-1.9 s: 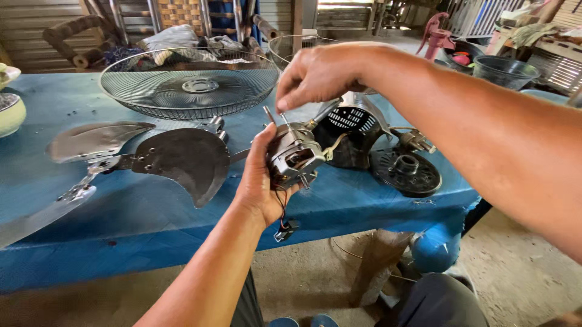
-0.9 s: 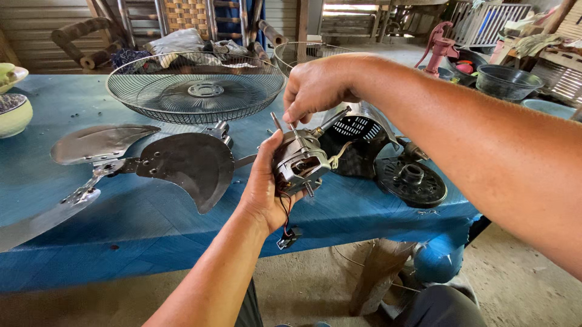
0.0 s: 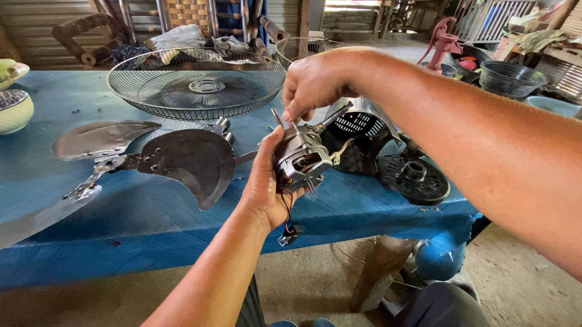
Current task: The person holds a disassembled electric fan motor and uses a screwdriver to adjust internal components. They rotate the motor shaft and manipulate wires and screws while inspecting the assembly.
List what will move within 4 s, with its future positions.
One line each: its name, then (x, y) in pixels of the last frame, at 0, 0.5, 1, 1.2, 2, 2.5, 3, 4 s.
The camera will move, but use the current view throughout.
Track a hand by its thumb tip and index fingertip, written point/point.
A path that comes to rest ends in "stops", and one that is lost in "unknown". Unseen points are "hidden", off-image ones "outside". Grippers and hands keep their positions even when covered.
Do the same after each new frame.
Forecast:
long silver bolt: (297, 132) (298, 133) (297, 133) (295, 129) (295, 129) (285, 135) (282, 104) (315, 144)
right hand: (286, 120)/(292, 122) (287, 118)/(297, 122) (289, 119)/(299, 122) (283, 120)/(286, 125) (297, 120)/(287, 124) (285, 129)/(284, 124) (291, 92)/(290, 93) (324, 153)/(325, 160)

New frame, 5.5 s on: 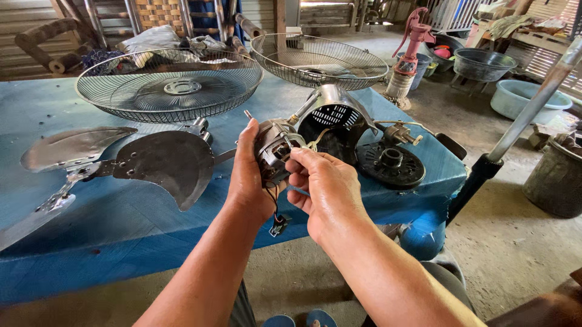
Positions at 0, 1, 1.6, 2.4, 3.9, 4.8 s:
right hand: (297, 149)/(295, 157) (287, 148)/(293, 153) (289, 141)/(298, 148) (286, 139)/(303, 138) (285, 138)/(296, 141) (283, 134)/(293, 138)

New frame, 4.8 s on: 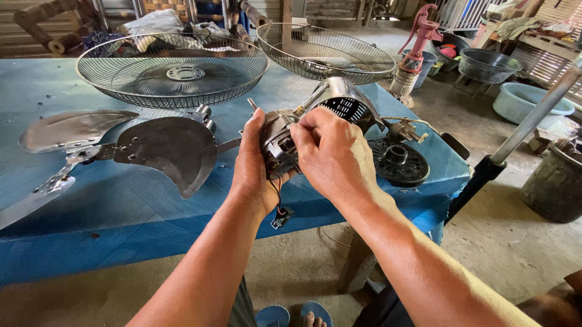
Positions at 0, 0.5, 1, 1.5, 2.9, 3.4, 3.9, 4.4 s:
metal fan motor with wires: (278, 143) (278, 143) (287, 141) (283, 142) (288, 141) (291, 144) (302, 151) (300, 150)
left hand: (256, 112)/(282, 120) (258, 113)/(283, 121) (264, 112)/(288, 124) (261, 112)/(285, 123) (265, 113)/(286, 123) (268, 116)/(283, 134) (286, 122)/(286, 132) (290, 121)/(283, 133)
right hand: (291, 124)/(300, 128) (295, 137)/(303, 133) (301, 139)/(312, 135) (294, 135)/(305, 133) (286, 95)/(298, 98) (246, 10)/(247, 12) (262, 102)/(259, 98) (245, 130)/(250, 129)

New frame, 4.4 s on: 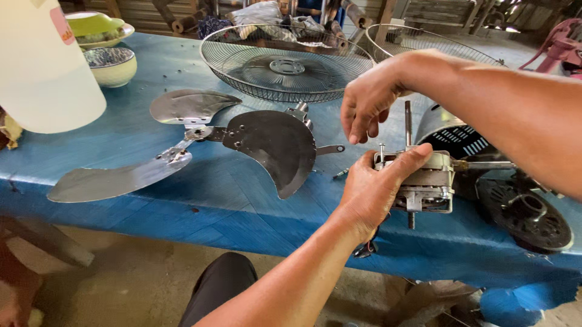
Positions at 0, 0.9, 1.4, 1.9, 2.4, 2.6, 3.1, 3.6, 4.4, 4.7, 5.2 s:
metal fan motor with wires: (418, 181) (422, 183) (413, 173) (411, 162) (414, 162) (411, 159) (396, 153) (396, 153) (401, 162) (400, 162) (404, 165)
long silver bolt: (340, 174) hidden hidden (477, 170) (472, 169) (486, 162) (435, 206) (407, 196) hidden hidden hidden
left hand: (424, 149)/(396, 155) (419, 155)/(411, 144) (405, 132)/(417, 151) (382, 125)/(414, 133) (384, 125)/(425, 134) (369, 123)/(418, 134) (344, 130)/(404, 137) (346, 133)/(405, 146) (356, 128)/(410, 144) (353, 131)/(407, 144) (359, 132)/(411, 148)
right hand: (351, 142)/(352, 139) (353, 170)/(342, 173) (409, 46)/(398, 44) (476, 185)/(462, 178) (467, 177)/(452, 173) (479, 171)/(462, 165) (431, 206)/(424, 209) (403, 196)/(397, 202) (392, 201)/(384, 208) stops

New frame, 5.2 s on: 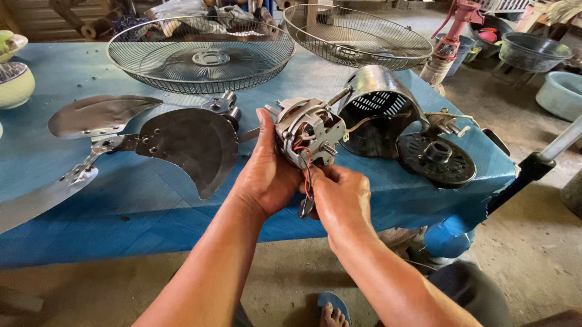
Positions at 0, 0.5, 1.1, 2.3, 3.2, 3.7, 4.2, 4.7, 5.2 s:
right hand: (307, 166)/(303, 181) (309, 166)/(305, 181) (311, 166)/(303, 176) (309, 168)/(304, 172) (313, 165)/(305, 175) (315, 172)/(309, 181) (342, 18)/(341, 36) (325, 56)/(337, 48) (324, 76)/(335, 70)

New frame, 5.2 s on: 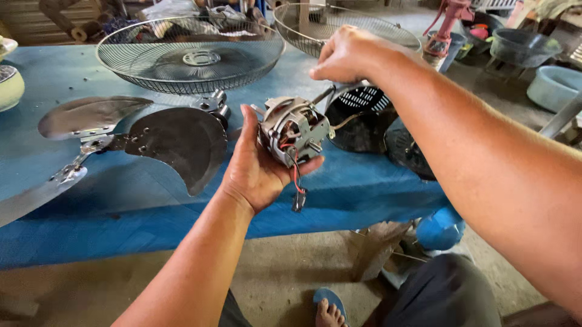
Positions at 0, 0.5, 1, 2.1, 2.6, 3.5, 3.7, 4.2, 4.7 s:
right hand: (313, 77)/(324, 71) (314, 84)/(323, 74) (312, 90)/(319, 81) (307, 93)/(317, 86) (282, 91)/(288, 81) (270, 103)/(281, 98) stops

